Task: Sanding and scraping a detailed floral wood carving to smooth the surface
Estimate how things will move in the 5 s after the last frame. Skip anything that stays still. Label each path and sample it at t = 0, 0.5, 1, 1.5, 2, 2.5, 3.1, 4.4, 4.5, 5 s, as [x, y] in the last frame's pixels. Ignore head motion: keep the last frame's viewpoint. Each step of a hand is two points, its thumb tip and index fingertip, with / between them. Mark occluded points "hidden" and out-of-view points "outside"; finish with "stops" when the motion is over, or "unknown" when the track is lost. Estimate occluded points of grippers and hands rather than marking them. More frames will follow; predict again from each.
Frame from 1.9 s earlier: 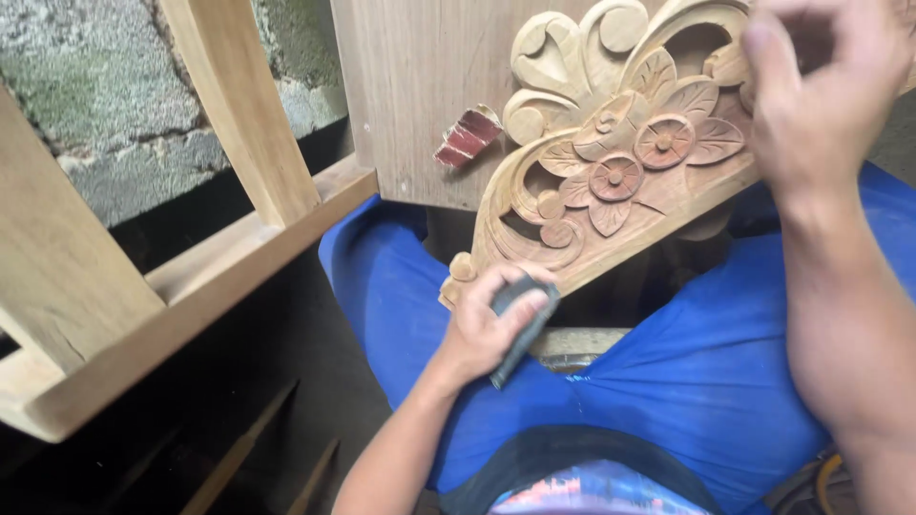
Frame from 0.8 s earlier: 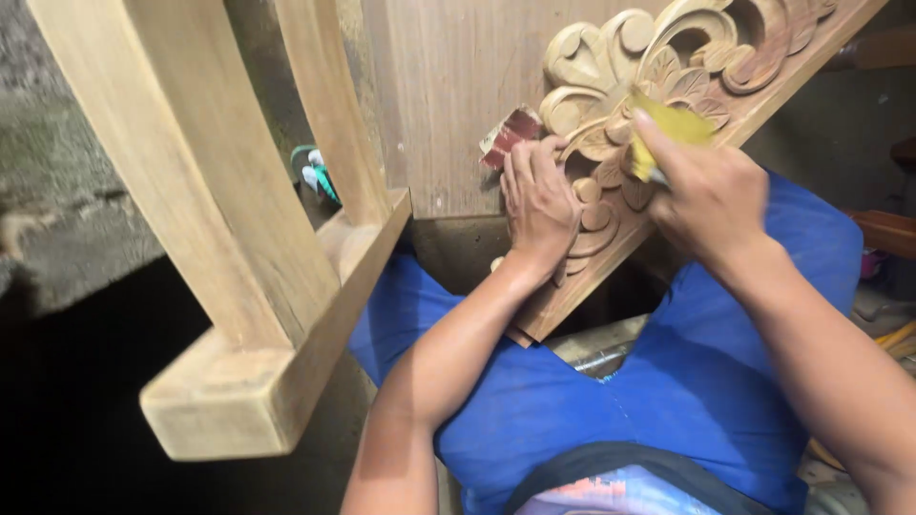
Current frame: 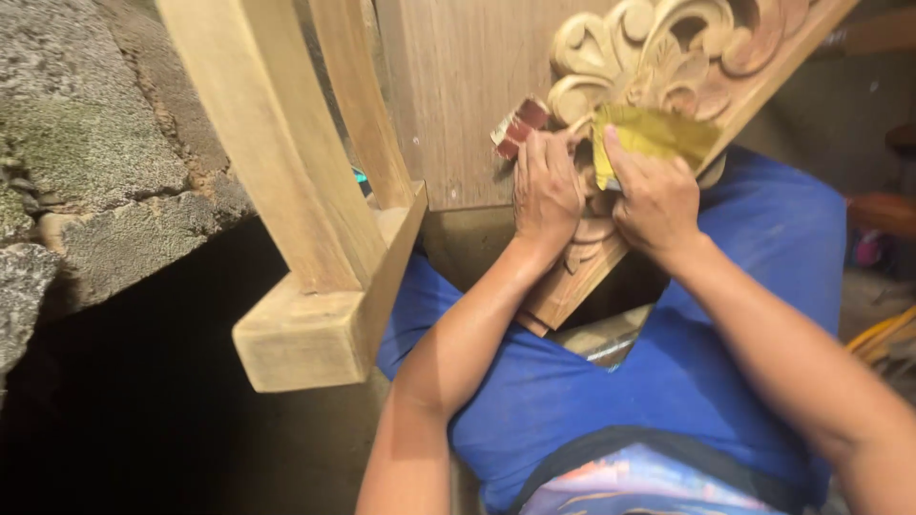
grey and yellow sandpaper: [651, 140] [649, 146] [677, 148] [662, 134] [656, 178] [667, 176] [681, 130] [681, 142] [666, 126] [605, 141]
left hand: [568, 154]/[577, 141] [576, 154]/[574, 140] [569, 159]/[577, 143] [573, 154]/[578, 132] [637, 217]/[638, 211] [663, 217]/[650, 197] [663, 166]/[649, 168] [652, 169]/[645, 161] [659, 165]/[634, 142] [658, 192]/[655, 164]
right hand: [622, 172]/[600, 123] [625, 166]/[606, 116] [672, 189]/[644, 144] [646, 177]/[633, 119] [669, 199]/[688, 181] [676, 192]/[692, 178] [784, 163]/[702, 134] [675, 163]/[672, 141] [659, 135]/[644, 121] [604, 110]/[585, 107]

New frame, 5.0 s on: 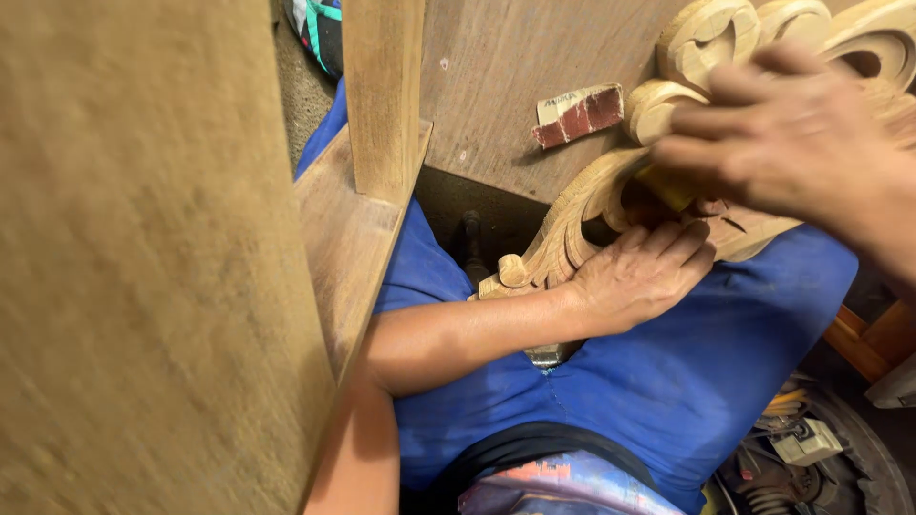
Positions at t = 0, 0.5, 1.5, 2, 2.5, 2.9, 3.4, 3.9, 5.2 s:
carved floral wooden panel: [716, 143] [716, 143] [716, 143] [716, 143] [744, 167] [728, 170] [719, 148] stops
grey and yellow sandpaper: [670, 186] [649, 180] [758, 131] [719, 161] outside [856, 227] outside [911, 129] outside
left hand: [686, 271]/[704, 239] [687, 269]/[695, 243] [681, 264]/[682, 257] [675, 270]/[681, 262] [676, 273]/[690, 254] [717, 206]/[741, 140] [804, 68]/outside [841, 19]/outside outside
right hand: [694, 146]/[674, 128] [673, 168]/[651, 131] [770, 101]/[752, 89] [744, 136]/[734, 121] outside [866, 212]/[879, 201] outside [904, 155]/[907, 136] outside

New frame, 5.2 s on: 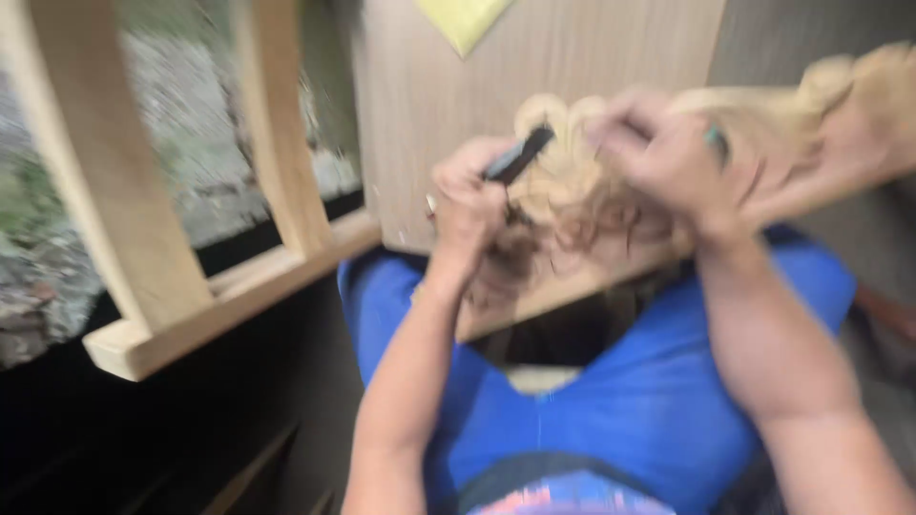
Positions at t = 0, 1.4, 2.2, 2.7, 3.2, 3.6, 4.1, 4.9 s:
grey and yellow sandpaper: [518, 154] [551, 177] [611, 183] [562, 253] [602, 233] [582, 250] [567, 352] [557, 491]
left hand: [509, 170]/[525, 147] [558, 186]/[561, 161] [605, 184]/[611, 153] [561, 244]/[572, 213] [586, 238]/[597, 201] [561, 264]/[577, 216] [555, 331]/[559, 313] [543, 454]/[550, 444]
right hand: [597, 143]/[598, 131] [635, 114]/[660, 83] [637, 119]/[659, 86] [643, 130]/[665, 100] unknown

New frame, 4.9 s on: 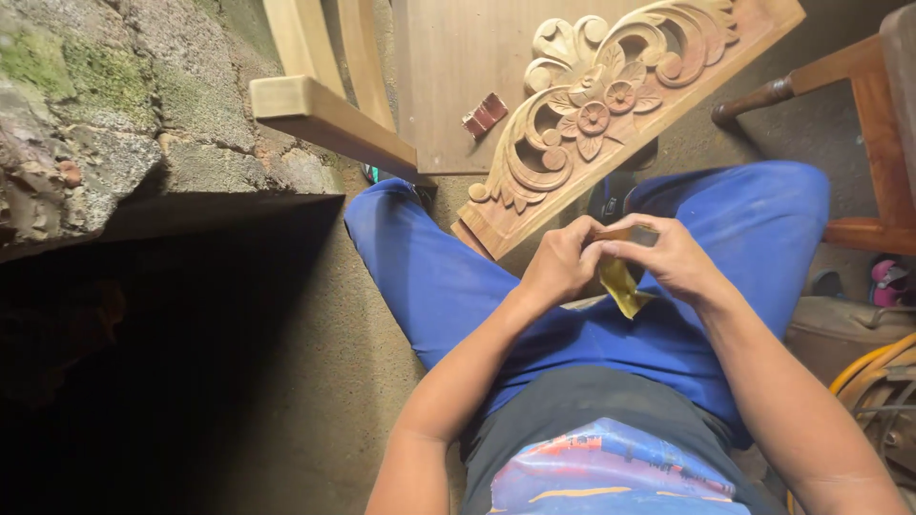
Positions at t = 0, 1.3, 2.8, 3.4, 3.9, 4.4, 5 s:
grey and yellow sandpaper: [620, 279] [628, 71] [626, 95] [622, 77] [625, 82] [625, 98] [647, 72]
left hand: [602, 244]/[606, 234] [556, 55]/[555, 16] [556, 55]/[558, 15] [563, 50]/[555, 17] [559, 52]/[560, 15] stops
right hand: [608, 249]/[605, 230] [609, 73]/[627, 65] [609, 92]/[623, 95] [607, 81]/[622, 79] [604, 89]/[621, 77] [603, 91]/[635, 88] [617, 86]/[644, 78]

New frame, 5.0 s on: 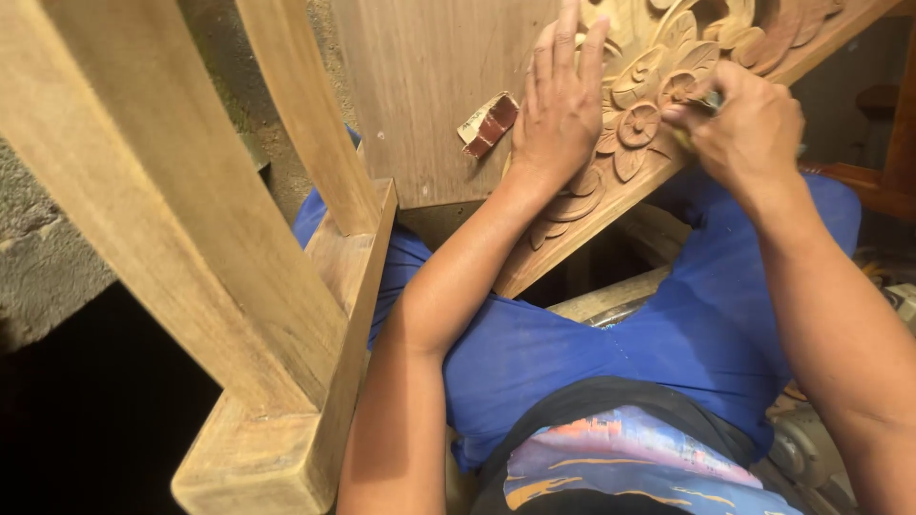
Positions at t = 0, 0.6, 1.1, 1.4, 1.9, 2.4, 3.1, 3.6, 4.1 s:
carved floral wooden panel: [655, 93] [655, 93] [655, 93] [655, 93] [657, 96] [654, 126] [643, 102] [622, 92] [622, 92]
grey and yellow sandpaper: [696, 112] [656, 142] [679, 140] [748, 188] [739, 174] [776, 107] [667, 137] [645, 122] [650, 115]
left hand: [581, 73]/[596, 23] [578, 70]/[589, 26] [567, 76]/[581, 28] [506, 111]/[493, 74] [547, 10]/outside [574, 134]/[529, 102] [617, 24]/outside unknown
right hand: [652, 123]/[689, 118] [619, 147]/[661, 138] [672, 116]/[694, 120] [741, 145]/[757, 141] [746, 117]/[763, 135] [780, 39]/[804, 33] [665, 112]/[679, 125] [635, 117]/[653, 117] [631, 113]/[652, 115]

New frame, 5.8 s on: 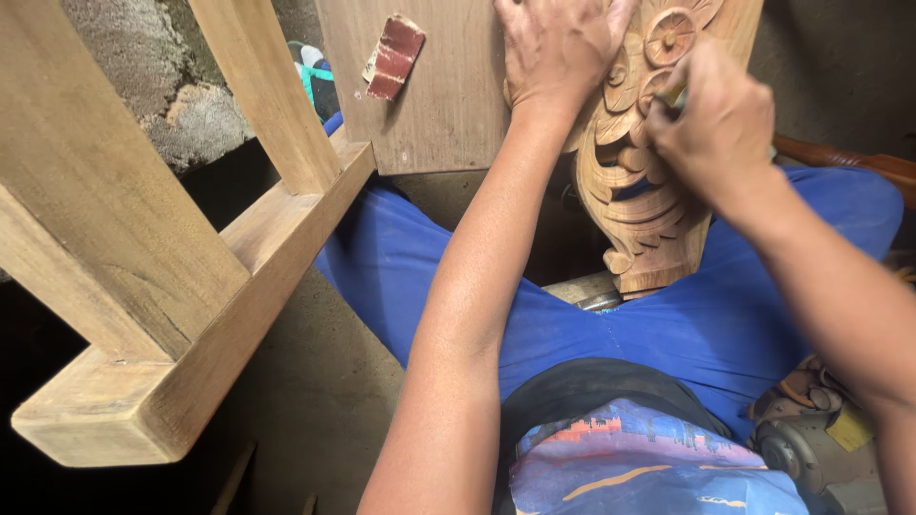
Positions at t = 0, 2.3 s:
grey and yellow sandpaper: [670, 94] [737, 291]
left hand: outside/[581, 4] [660, 181]/[670, 140]
right hand: [674, 87]/[683, 85] [913, 312]/outside

